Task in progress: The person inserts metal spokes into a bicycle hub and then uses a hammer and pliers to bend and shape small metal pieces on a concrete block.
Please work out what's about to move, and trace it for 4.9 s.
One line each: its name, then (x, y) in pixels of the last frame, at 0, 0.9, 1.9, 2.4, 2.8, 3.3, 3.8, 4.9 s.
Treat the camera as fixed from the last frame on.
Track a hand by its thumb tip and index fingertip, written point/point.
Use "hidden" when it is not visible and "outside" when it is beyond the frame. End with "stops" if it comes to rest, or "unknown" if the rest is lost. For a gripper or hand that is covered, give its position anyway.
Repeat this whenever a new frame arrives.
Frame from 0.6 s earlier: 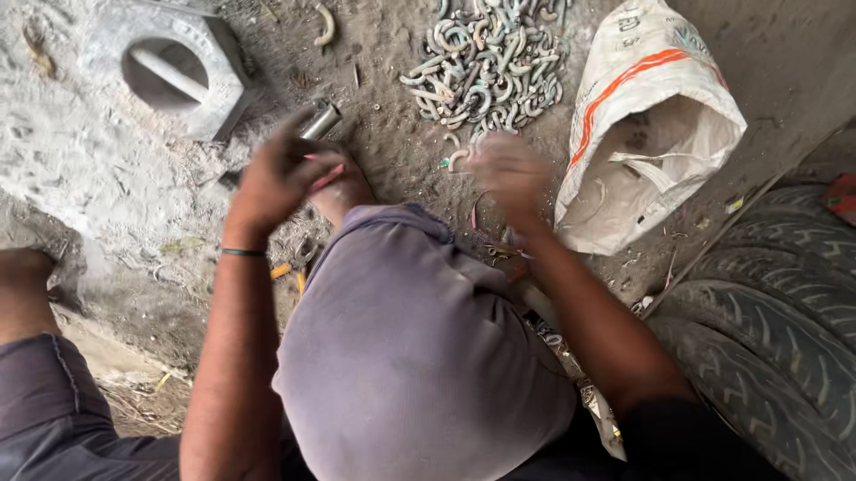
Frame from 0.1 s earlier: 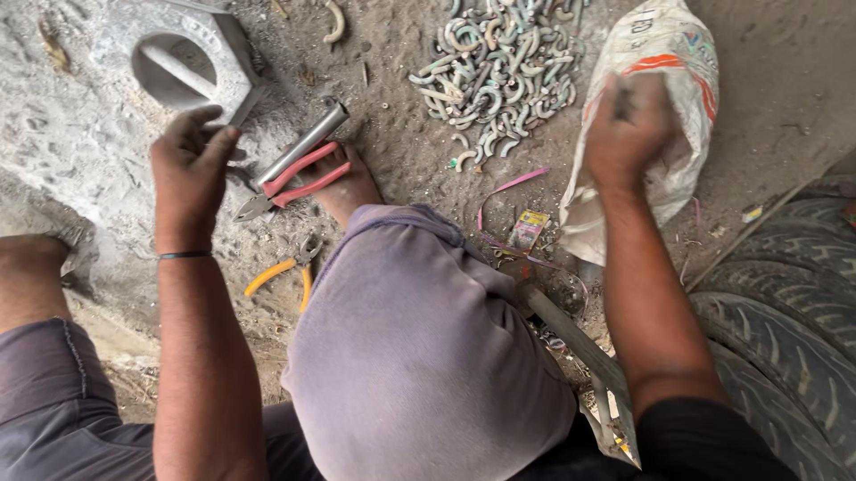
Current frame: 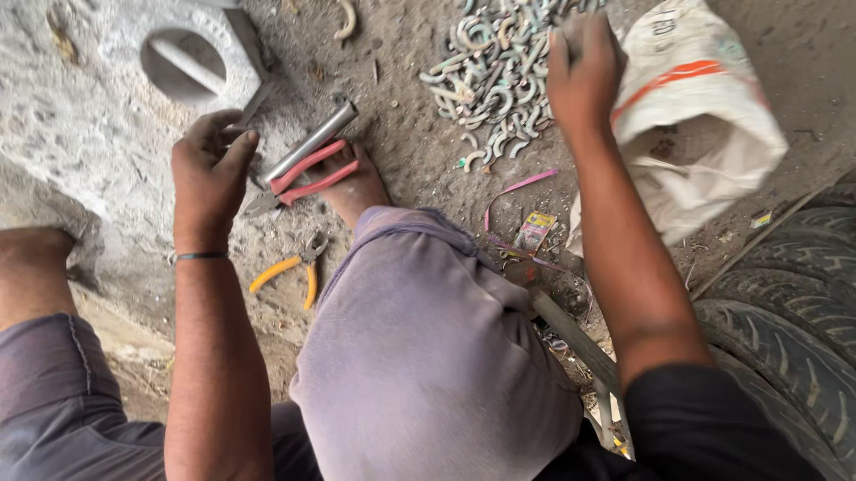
steel-handled hammer: (300, 151) (300, 151) (303, 156) (296, 111) (212, 61) (198, 57) outside (163, 77)
small curved gray metal piece: hidden (270, 95) (154, 109) (131, 110) (136, 109) (142, 108) (148, 107) hidden
left hand: (251, 134)/(242, 115) (284, 106)/(274, 106) (153, 119)/(141, 121) (137, 117)/(119, 113) (145, 107)/(128, 116) (145, 112)/(144, 128) (153, 111)/(136, 116) (162, 117)/(105, 104)
right hand: (562, 45)/(577, 48) (295, 121)/(289, 119) (296, 183)/(267, 155) (271, 158)/(283, 149) (202, 113)/(226, 104) (191, 107)/(209, 94) (107, 49)/(144, 59) (148, 114)/(176, 88)

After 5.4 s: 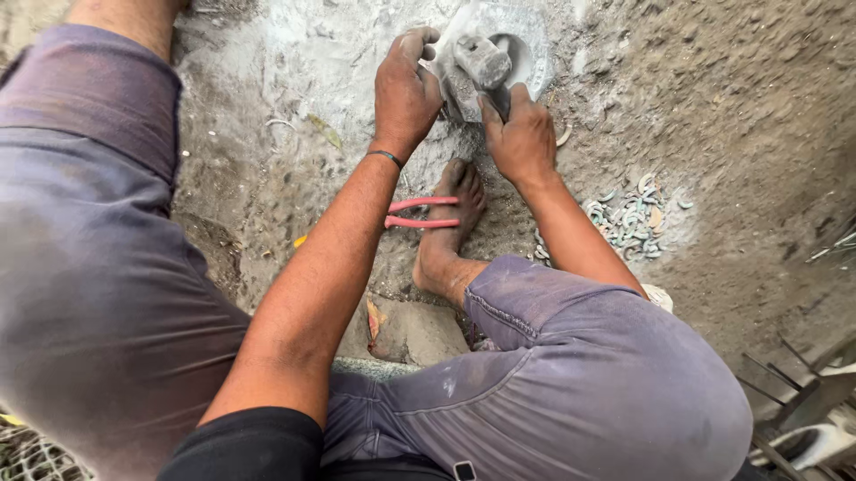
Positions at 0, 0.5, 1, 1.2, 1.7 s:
steel-handled hammer: (484, 72) (448, 196) (468, 182) stops
small curved gray metal piece: (431, 52) (467, 66) (505, 81) (413, 40) (618, 201)
left hand: (415, 70)/(430, 37) (459, 68)/(455, 54) (491, 87)/(490, 74) (515, 98)/(516, 78) (623, 212)/(626, 202)
right hand: (485, 99)/(509, 105) (440, 208)/(448, 215) (517, 102)/(519, 94) (513, 130)/(521, 122) (636, 255)/(647, 264)

